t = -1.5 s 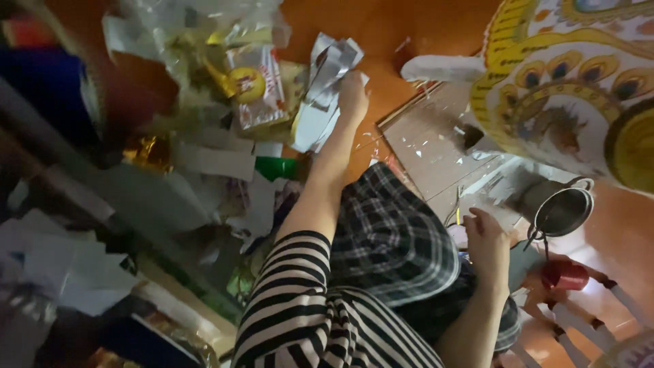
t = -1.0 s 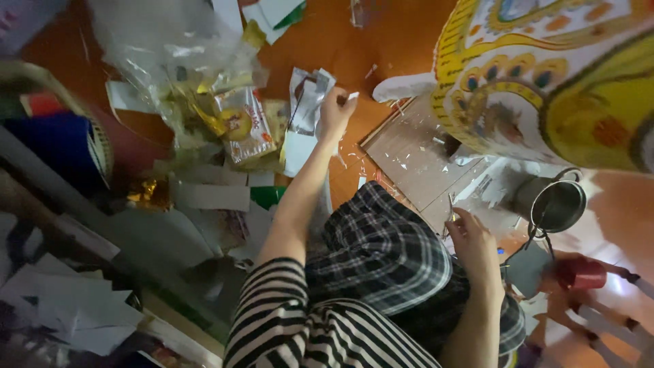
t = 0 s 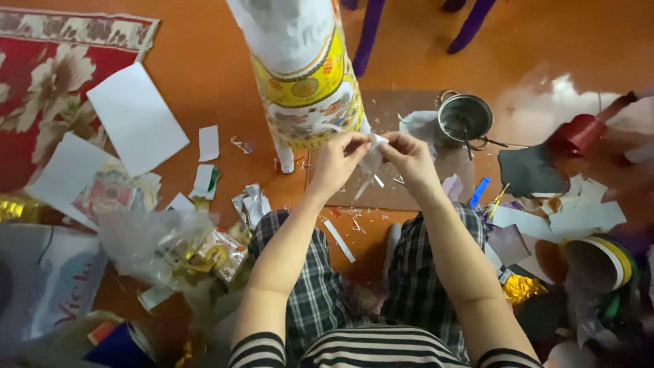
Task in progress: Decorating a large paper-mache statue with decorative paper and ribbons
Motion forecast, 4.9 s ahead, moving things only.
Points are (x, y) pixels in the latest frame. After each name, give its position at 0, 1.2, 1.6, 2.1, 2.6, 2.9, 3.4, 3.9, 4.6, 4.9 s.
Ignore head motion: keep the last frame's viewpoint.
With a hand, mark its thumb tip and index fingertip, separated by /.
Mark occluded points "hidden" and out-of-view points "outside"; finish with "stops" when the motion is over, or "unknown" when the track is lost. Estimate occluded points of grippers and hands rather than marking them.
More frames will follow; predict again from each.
wooden glue stick: (467, 140) (467, 140) (467, 140) (467, 140) (467, 140) (467, 140) (467, 140) (467, 140) (467, 140) (460, 125)
white fringed paper strip: (372, 158) (372, 155) (376, 160) (374, 159) (367, 174) (374, 168) (363, 164) (359, 147) (366, 145) (354, 151)
white paper scrap: hidden hidden (356, 154) (234, 241) (249, 321) hidden hidden hidden hidden hidden
left hand: (371, 144)/(369, 138) (359, 148)/(366, 133) (343, 133)/(344, 128) (221, 241)/(219, 231) (239, 306)/(238, 298) (230, 264)/(227, 249) (371, 140)/(366, 136) (360, 153)/(356, 147) (359, 150)/(355, 144) (351, 153)/(345, 144)
right hand: (378, 144)/(379, 139) (371, 143)/(373, 149) (382, 138)/(380, 147) (386, 148)/(394, 152) (385, 165)/(390, 169) (388, 158)/(389, 159) (365, 155)/(363, 152) (359, 169)/(353, 157) (409, 150)/(401, 144) (457, 148)/(460, 133)

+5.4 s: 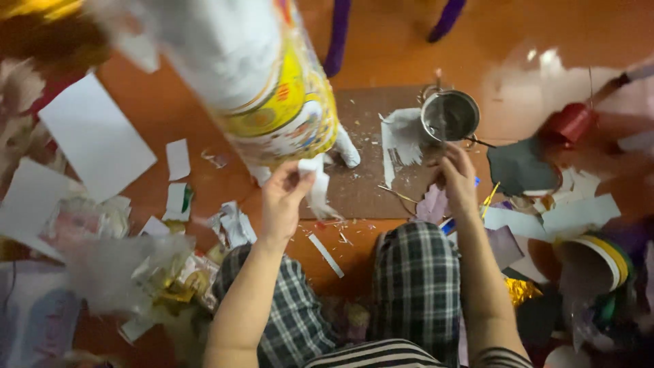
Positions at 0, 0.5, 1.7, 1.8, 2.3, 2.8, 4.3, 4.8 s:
wooden glue stick: (442, 138) (356, 188) (314, 148) (322, 149) (353, 136) (457, 133) (343, 154) (368, 157)
white fringed paper strip: (316, 186) (286, 208) (315, 239) (320, 239) (331, 229) (308, 227) (335, 228) (334, 215)
left hand: (314, 174)/(308, 164) (284, 188)/(268, 164) (327, 216)/(318, 196) (329, 217)/(321, 199) (347, 236)/(335, 191) (286, 211)/(292, 194) (336, 213)/(335, 208) (320, 200)/(322, 196)
right hand: (442, 162)/(443, 143) (390, 215)/(384, 206) (323, 206)/(325, 192) (324, 204)/(329, 194) (348, 190)/(351, 188) (410, 176)/(414, 173) (340, 206)/(345, 203) (345, 206)/(345, 211)

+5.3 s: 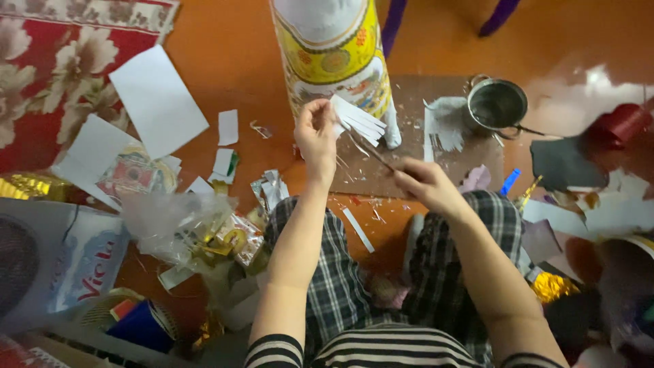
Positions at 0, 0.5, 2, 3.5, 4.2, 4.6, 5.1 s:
wooden glue stick: (374, 153) (369, 158) (448, 124) (429, 123) (437, 121) (440, 124) (445, 127)
white fringed paper strip: (355, 121) (337, 122) (383, 147) (390, 167) (378, 162) (394, 166) (400, 153)
left hand: (332, 106)/(331, 105) (324, 103)/(323, 104) (355, 126)/(358, 124) (403, 154)/(400, 149) (389, 144)/(383, 125) (403, 146)/(404, 143) (410, 154)/(404, 130)
right hand: (395, 174)/(389, 178) (394, 181)/(388, 185) (408, 157)/(414, 152) (407, 159)/(412, 149) (409, 154)/(414, 151) (409, 152)/(414, 149) (413, 150)/(415, 148)

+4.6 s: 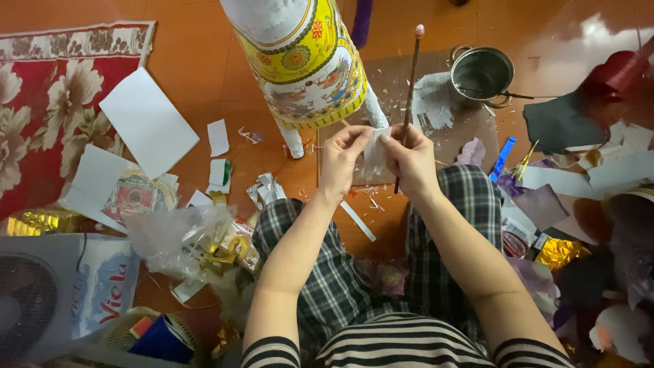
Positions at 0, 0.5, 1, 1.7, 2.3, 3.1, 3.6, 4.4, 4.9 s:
wooden glue stick: (410, 104) (416, 106) (369, 121) (355, 125) (363, 127) (346, 133) (353, 127) (482, 79) (475, 103)
white fringed paper strip: (370, 153) (374, 140) (328, 135) (320, 134) (319, 130) (322, 129) (323, 129) (326, 145) (323, 130)
white fringed paper strip: (381, 151) hidden hidden hidden hidden hidden hidden (337, 138) (338, 126)
left hand: (374, 132)/(375, 129) (382, 139)/(373, 116) (323, 111)/(315, 101) (318, 113)/(313, 99) (316, 114)/(312, 98) (324, 122)/(318, 96) (324, 119)/(319, 95) (330, 129)/(320, 101) (330, 111)/(311, 92)
right hand: (384, 137)/(388, 133) (387, 134)/(389, 132) (390, 152)/(385, 131) (385, 151)/(377, 140) (391, 147)/(380, 134) (381, 154)/(368, 142) (389, 151)/(376, 137) (484, 85)/(485, 81) (348, 109)/(348, 101)

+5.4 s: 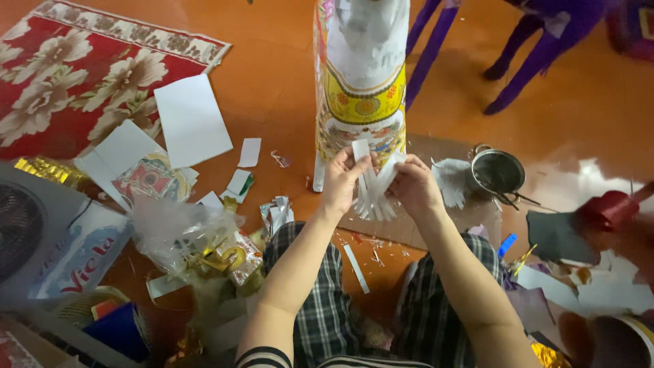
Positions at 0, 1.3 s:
white fringed paper strip: (364, 176) (343, 14)
white fringed paper strip: (384, 182) (438, 91)
left hand: (372, 158)/(366, 146) outside
right hand: (396, 164)/(401, 163) (454, 44)/(466, 49)

